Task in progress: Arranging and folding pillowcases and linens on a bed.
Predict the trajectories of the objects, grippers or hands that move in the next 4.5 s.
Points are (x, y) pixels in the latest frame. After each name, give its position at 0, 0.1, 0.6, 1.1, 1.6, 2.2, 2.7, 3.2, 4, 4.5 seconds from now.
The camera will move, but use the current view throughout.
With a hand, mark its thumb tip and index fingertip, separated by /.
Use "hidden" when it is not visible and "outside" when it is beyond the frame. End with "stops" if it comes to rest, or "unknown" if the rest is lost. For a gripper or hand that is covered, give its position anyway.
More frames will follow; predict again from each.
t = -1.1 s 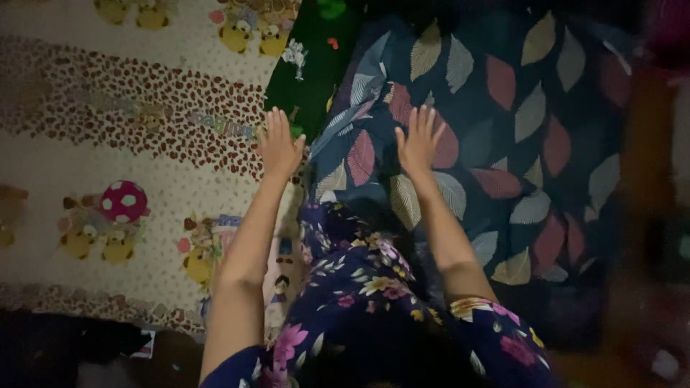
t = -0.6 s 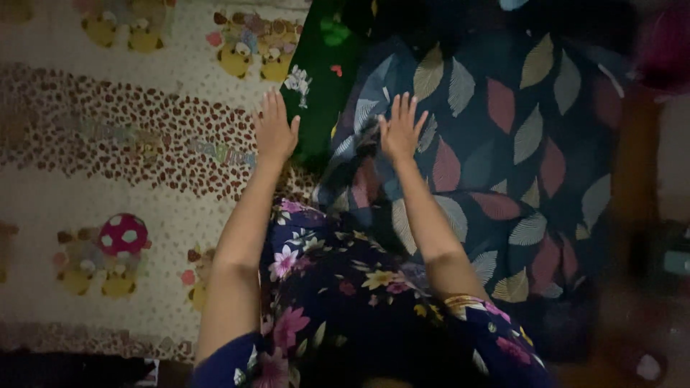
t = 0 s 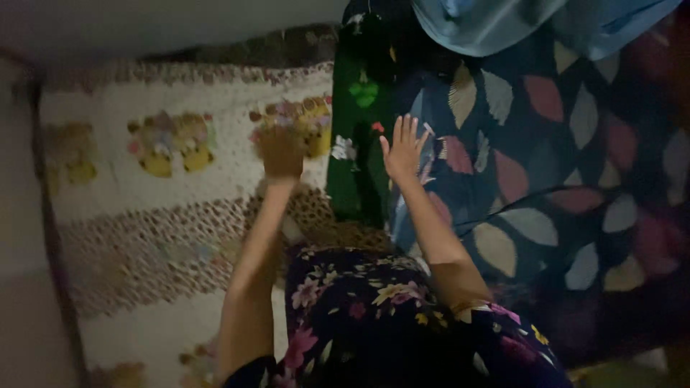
green bolster pillow: (360, 124) (360, 124) (360, 124) (360, 124) (360, 124) (377, 163) (371, 172) (311, 240) (366, 248) (366, 248)
left hand: (302, 141)/(289, 125) (281, 121)/(271, 106) (281, 64)/(274, 37) (322, 13)/outside (357, 30)/(367, 13) (381, 41)/(394, 27) (382, 32)/(397, 19) (404, 15)/(423, 0) (430, 38)/(448, 22) (436, 54)/(450, 39)
right hand: (382, 136)/(401, 115) (367, 124)/(388, 104) (349, 81)/(373, 69) (359, 48)/(388, 39) (361, 81)/(390, 76) (377, 128)/(383, 129) (368, 138)/(367, 143) (369, 175)/(368, 183) (432, 94)/(453, 96) (436, 149)/(451, 143)

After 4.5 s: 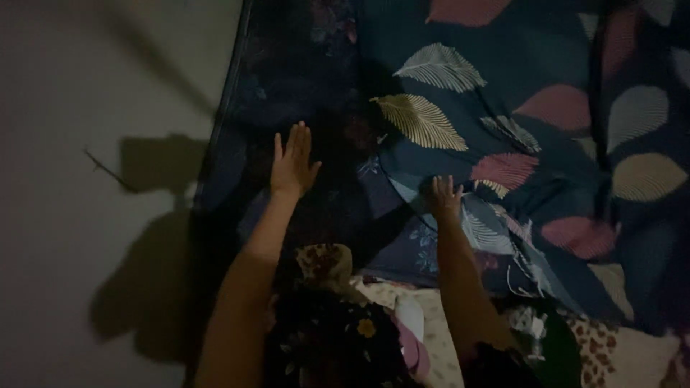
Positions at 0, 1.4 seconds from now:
dark blue leaf-patterned bedsheet: (528, 140) (415, 123)
left hand: (319, 161)/(307, 128) (183, 212)/(177, 199)
right hand: (429, 199)/(434, 175) (163, 158)/(177, 92)

